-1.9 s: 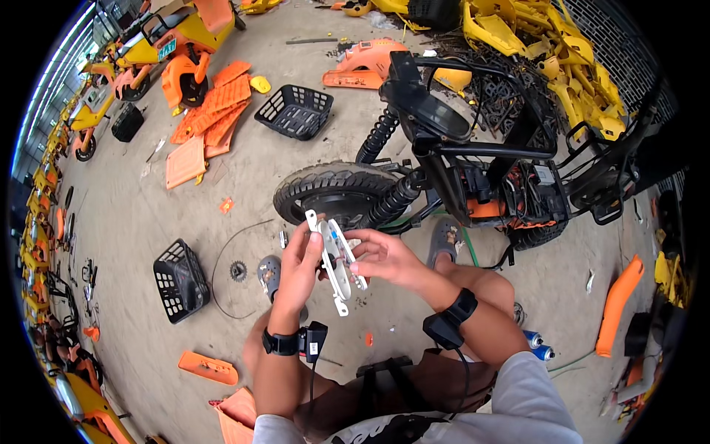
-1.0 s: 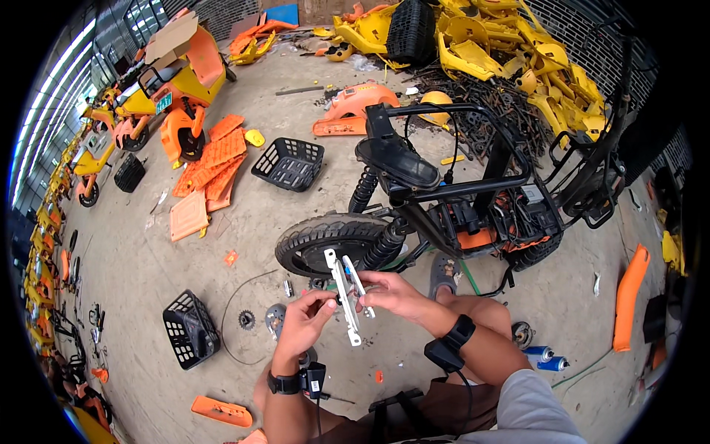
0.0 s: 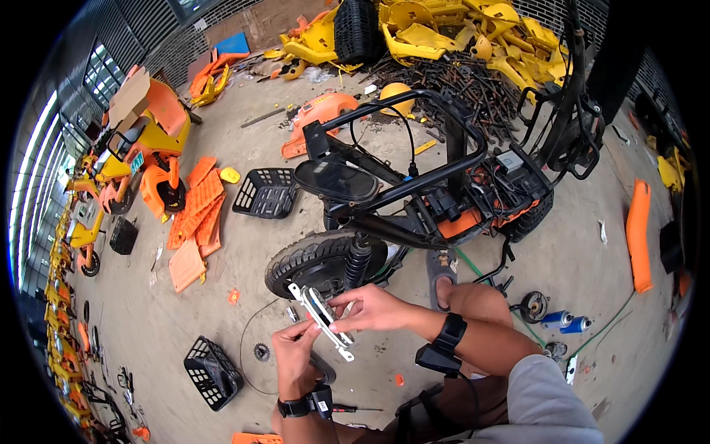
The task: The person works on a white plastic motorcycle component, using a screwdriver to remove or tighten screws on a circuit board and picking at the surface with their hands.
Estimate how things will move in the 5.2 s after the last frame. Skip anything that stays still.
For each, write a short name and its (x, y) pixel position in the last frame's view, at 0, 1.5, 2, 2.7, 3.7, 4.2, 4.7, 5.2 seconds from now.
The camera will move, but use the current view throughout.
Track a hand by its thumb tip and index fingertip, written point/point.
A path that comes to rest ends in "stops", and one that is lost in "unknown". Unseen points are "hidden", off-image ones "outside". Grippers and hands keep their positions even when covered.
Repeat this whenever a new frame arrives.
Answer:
oval LED circuit board with reflector: (327, 314) (319, 316) (321, 323) (332, 324) (330, 327) (330, 329) (332, 326) (333, 323)
left hand: (319, 326)/(319, 319) (323, 320)/(324, 310) (318, 316)/(323, 311) (320, 314)/(333, 310) (319, 315)/(332, 310) (321, 316)/(331, 311) (325, 323)/(332, 312) (339, 334)/(330, 308)

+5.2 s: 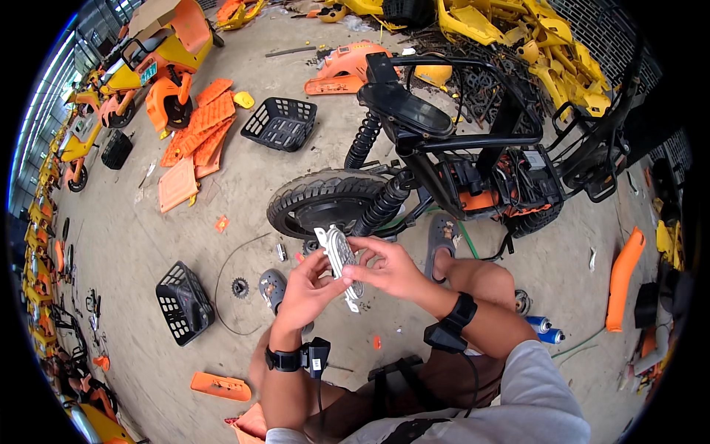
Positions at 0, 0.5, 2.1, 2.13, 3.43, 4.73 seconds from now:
white plastic lamp housing: (337, 268) (339, 268) (326, 280) (327, 280) (336, 272) (348, 286)
oval LED circuit board with reflector: (345, 266) (348, 263) (366, 252) (365, 252) (356, 253) (351, 262)
left hand: (350, 280)/(343, 249) (353, 283)/(330, 244) (340, 294)/(323, 249) (340, 294)/(323, 248) (323, 255)/(303, 226) (326, 260)/(328, 255)
right hand: (348, 270)/(345, 241) (350, 265)/(346, 249) (361, 247)/(352, 236) (362, 246)/(353, 236) (363, 237)/(346, 245) (356, 250)/(348, 249)

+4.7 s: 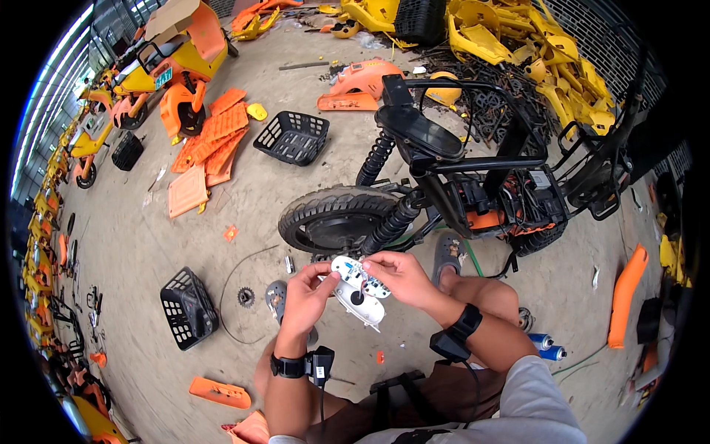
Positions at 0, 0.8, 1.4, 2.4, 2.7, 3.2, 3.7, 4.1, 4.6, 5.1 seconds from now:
white plastic lamp housing: (357, 300) (350, 289) (347, 295) (339, 297) (334, 298) (333, 298) (330, 296) (327, 295) (308, 278) (283, 289)
oval LED circuit board with reflector: (361, 276) (353, 265) (350, 270) (345, 267) (342, 267) (342, 270) (337, 273) (333, 274) (309, 259) (283, 268)
left hand: (337, 274)/(338, 270) (330, 267)/(318, 247) (343, 274)/(337, 256) (345, 282)/(328, 256) (340, 285)/(324, 257) (345, 294)/(324, 249) (344, 295)/(322, 252) (342, 293)/(318, 253) (318, 272)/(298, 245) (294, 280)/(274, 255)
right hand: (366, 265)/(358, 264) (370, 260)/(361, 260) (368, 265)/(360, 264) (362, 288)/(360, 260) (361, 292)/(358, 263) (362, 298)/(357, 268) (360, 303)/(353, 272) (371, 286)/(364, 264) outside outside

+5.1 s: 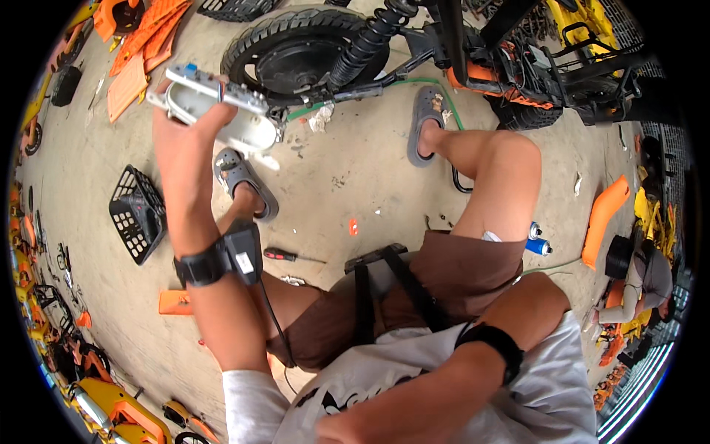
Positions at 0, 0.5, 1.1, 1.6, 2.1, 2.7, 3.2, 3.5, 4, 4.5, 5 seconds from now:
white plastic lamp housing: (216, 120) (242, 125) (302, 87) (266, 65) (245, 89) (233, 99) (258, 97) (261, 101) (265, 100) (260, 101) (257, 111)
oval LED circuit board with reflector: (216, 88) (253, 92) (304, 73) (265, 43) (243, 66) (246, 74) (273, 77) (279, 84) (278, 83) (272, 87) (274, 95)
red and black screwdriver: (293, 256) hidden hidden hidden (358, 58) (392, 10) (388, 7) (376, 10) (378, 16) (364, 18) (368, 32)
left hand: (230, 101)/(204, 75) (262, 121)/(229, 78) (315, 111)/(277, 62) (282, 61)/(246, 35) (258, 72)/(221, 53) (257, 101)/(226, 56) (281, 107)/(267, 53) (286, 109)/(273, 58) (286, 106)/(276, 60) (283, 106)/(271, 61) (283, 118)/(280, 69)
right hand: outside (283, 231)/(283, 225) (320, 214)/(318, 208) (358, 153)/(360, 145) (376, 41)/(386, 33) (460, 1)/outside (451, 5)/outside (442, 4)/outside (436, 5)/(438, 2) (423, 14)/(425, 7) (425, 12)/(422, 9)

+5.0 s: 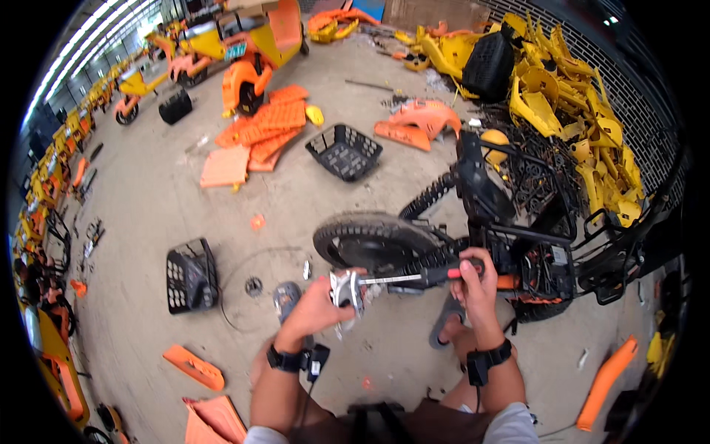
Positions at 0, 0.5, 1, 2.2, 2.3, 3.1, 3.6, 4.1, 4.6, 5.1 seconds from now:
oval LED circuit board with reflector: (356, 292) (357, 294) (356, 305) (353, 301) (354, 301) (360, 303) (366, 305) (362, 300) (344, 285) (342, 284)
left hand: (356, 309)/(365, 276) (358, 311)/(366, 278) (347, 319)/(363, 285) (354, 311)/(360, 281) (354, 310)/(360, 280) (357, 315)/(369, 285) (357, 321)/(374, 286) (354, 317)/(369, 279) (348, 277)/(349, 262) (354, 282)/(349, 265)
right hand: (463, 263)/(463, 258) (468, 265)/(466, 258) (466, 280)/(468, 261) (454, 274)/(468, 244) (452, 273)/(465, 244) (461, 274)/(483, 246) (469, 270)/(484, 252) (471, 269)/(484, 252) (473, 268)/(485, 253) (465, 270)/(478, 255)

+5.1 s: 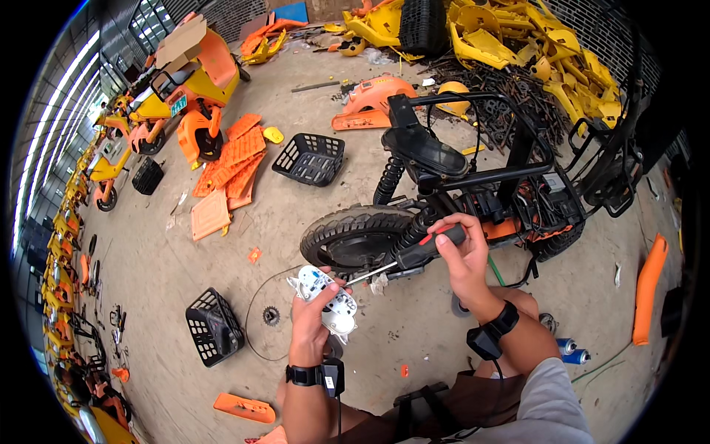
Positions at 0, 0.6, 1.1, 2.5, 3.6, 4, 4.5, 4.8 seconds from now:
white plastic lamp housing: (326, 305) (330, 304) (349, 310) (328, 297) (330, 299) (334, 307) (339, 309) (338, 312)
oval LED circuit board with reflector: (327, 292) (332, 293) (354, 298) (334, 278) (337, 286) (340, 295) (347, 295) (346, 298)
red and black screwdriver: (404, 259) (440, 272) (387, 294) (428, 341) (417, 317) (442, 282) (429, 292) (424, 293)
left hand: (336, 286)/(329, 271) (345, 290)/(333, 271) (366, 298)/(356, 279) (347, 292)/(332, 260) (343, 294)/(328, 265) (341, 305)/(332, 266) (355, 313)/(340, 274) (357, 312)/(341, 277)
right hand: (438, 239)/(446, 218) (438, 250)/(443, 236) (381, 304)/(378, 293) (416, 305)/(417, 308) (417, 290)/(420, 295) (487, 247)/(476, 256) (482, 256)/(472, 264) (475, 256)/(467, 266)

